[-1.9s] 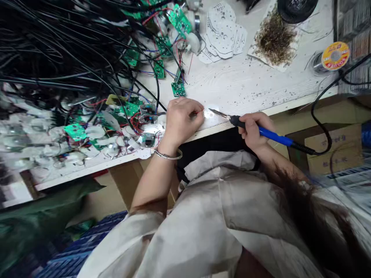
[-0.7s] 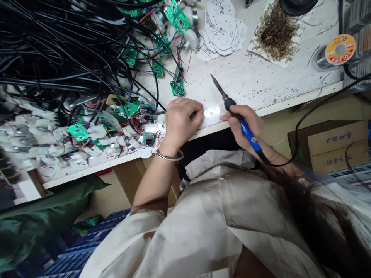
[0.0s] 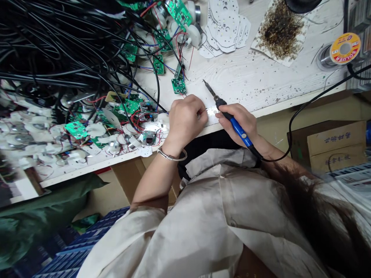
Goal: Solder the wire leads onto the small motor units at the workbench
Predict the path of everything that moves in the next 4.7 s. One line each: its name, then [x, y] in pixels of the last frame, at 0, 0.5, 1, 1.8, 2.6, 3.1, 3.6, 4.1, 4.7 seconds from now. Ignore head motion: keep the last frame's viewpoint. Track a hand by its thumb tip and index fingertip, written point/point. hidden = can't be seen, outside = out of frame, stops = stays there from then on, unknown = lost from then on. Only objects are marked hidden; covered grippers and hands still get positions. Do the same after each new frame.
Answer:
blue soldering iron: [234, 122] [259, 126] [257, 126] [234, 121] [241, 122] [235, 127] [239, 119] [232, 118] [231, 121]
small motor with white plastic housing: hidden hidden hidden hidden [10, 133] [85, 112] [173, 89] hidden hidden
left hand: [202, 111]/[203, 116] [202, 111]/[203, 116] [201, 111]/[203, 116] [202, 111]/[205, 115] [30, 137]/[31, 133] unknown
right hand: [219, 121]/[216, 111] [242, 114]/[231, 117] [240, 116]/[231, 118] [221, 119]/[219, 105] [228, 124]/[230, 108] [223, 122]/[221, 112] [228, 116]/[226, 104] [222, 117]/[220, 105] [221, 117]/[217, 105]

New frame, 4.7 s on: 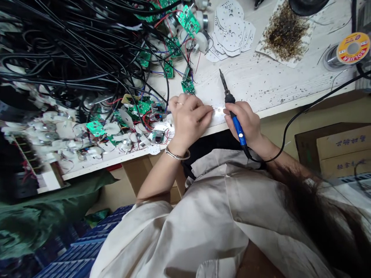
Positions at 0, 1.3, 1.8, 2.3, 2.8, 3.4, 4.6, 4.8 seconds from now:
blue soldering iron: [235, 120] [259, 119] [249, 119] [238, 122] [238, 122] [257, 121] [264, 118] [264, 117]
left hand: [211, 108]/[210, 110] [209, 108]/[210, 112] [210, 109]/[210, 112] [206, 121]/[205, 127] [208, 111]/[207, 113] [208, 106]/[211, 113] stops
right hand: [225, 117]/[222, 105] [246, 109]/[239, 112] [237, 117]/[234, 105] [228, 121]/[224, 109] [227, 121]/[222, 109] [242, 118]/[236, 109] [247, 106]/[237, 112] [246, 106]/[237, 112]

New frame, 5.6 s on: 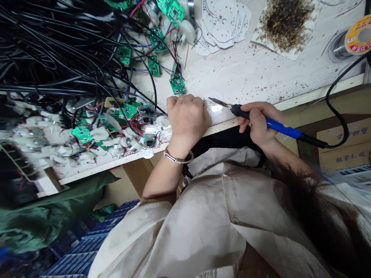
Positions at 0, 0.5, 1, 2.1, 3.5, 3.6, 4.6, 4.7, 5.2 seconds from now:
blue soldering iron: [265, 121] [261, 119] [254, 113] [226, 102] [317, 64] [318, 63] [265, 114] [264, 113] [257, 112]
white round LED board: [215, 108] [215, 108] [155, 106] [91, 111] stops
left hand: [201, 105]/[203, 111] [198, 113]/[197, 106] [128, 121]/[131, 124] [193, 103]/[191, 108] [199, 103]/[200, 107] stops
right hand: [250, 108]/[240, 108] [251, 113]/[246, 101] [241, 112]/[239, 97] [218, 110]/[209, 97] [306, 38]/[300, 28] [307, 38]/[300, 27] [251, 101]/[239, 104] [248, 100]/[237, 104] [240, 100]/[231, 104]

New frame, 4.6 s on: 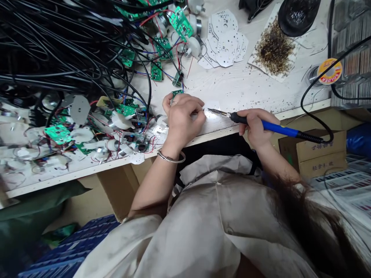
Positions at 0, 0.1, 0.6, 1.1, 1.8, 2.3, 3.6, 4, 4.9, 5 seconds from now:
blue soldering iron: [261, 124] [259, 123] [254, 122] [256, 120] [229, 125] [235, 117] [254, 121] [234, 119] stops
left hand: [201, 111]/[200, 116] [201, 112]/[200, 117] [201, 112]/[200, 117] [200, 111]/[200, 117] [200, 105]/[202, 108] [203, 107]/[202, 111] [199, 108]/[202, 113] [200, 108]/[201, 113] [188, 90]/[193, 101] [190, 86]/[190, 97]
right hand: [248, 112]/[237, 115] [246, 111]/[236, 114] [240, 111]/[230, 114] [242, 112]/[232, 106] [218, 123]/[210, 109] [225, 119]/[218, 105] [242, 111]/[232, 111] [221, 125]/[216, 108] [220, 122]/[216, 109] [219, 121]/[216, 108]

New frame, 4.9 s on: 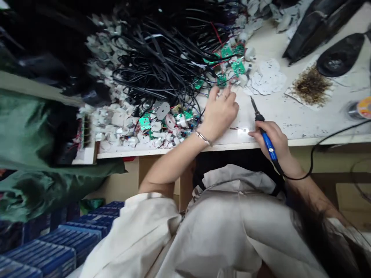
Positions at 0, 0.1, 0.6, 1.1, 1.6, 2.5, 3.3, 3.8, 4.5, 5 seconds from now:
blue soldering iron: [265, 137] [266, 135] [346, 128] [349, 122] [336, 136] [274, 148] [272, 143] [252, 142] [249, 143] [249, 144]
small motor with white plastic housing: hidden hidden [245, 80] [250, 92] [230, 110] [224, 112] stops
left hand: [233, 107]/[234, 115] [233, 104]/[232, 112] [238, 91]/[233, 92] [250, 67]/[243, 72] [233, 117]/[233, 120] [225, 129]/[227, 132] [226, 129]/[228, 133] [226, 131]/[229, 129] [221, 124]/[224, 121] [204, 93]/[200, 86]
right hand: [253, 134]/[254, 123] [253, 134]/[253, 122] [340, 113]/[334, 104] [346, 105]/[337, 100] [332, 120]/[322, 114] [261, 140]/[255, 138] [259, 135]/[252, 135] [243, 143]/[240, 131] [241, 141]/[239, 132] [241, 141]/[237, 133]

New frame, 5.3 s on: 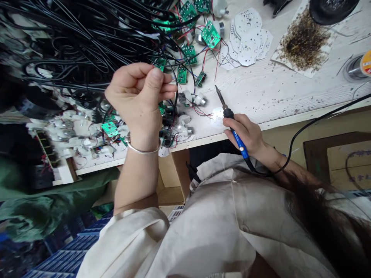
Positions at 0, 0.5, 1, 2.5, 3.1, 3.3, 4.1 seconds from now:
blue soldering iron: [234, 130] [234, 131] [234, 130] [260, 135] [274, 121] [293, 79] [252, 91]
white round LED board: [218, 115] [218, 115] [218, 115] [218, 115] [218, 115] [214, 123] [196, 130]
left hand: [154, 74]/[151, 71] [174, 95]/[173, 83] [200, 105]/[203, 103] [207, 119]/[211, 121] [207, 119]/[210, 121] [204, 123]/[205, 125] [183, 118]/[188, 121]
right hand: [226, 130]/[220, 121] [226, 129]/[222, 121] [227, 128]/[222, 118] [247, 126]/[238, 124] [262, 120]/[264, 106] [268, 88]/[283, 58] [235, 105]/[235, 74]

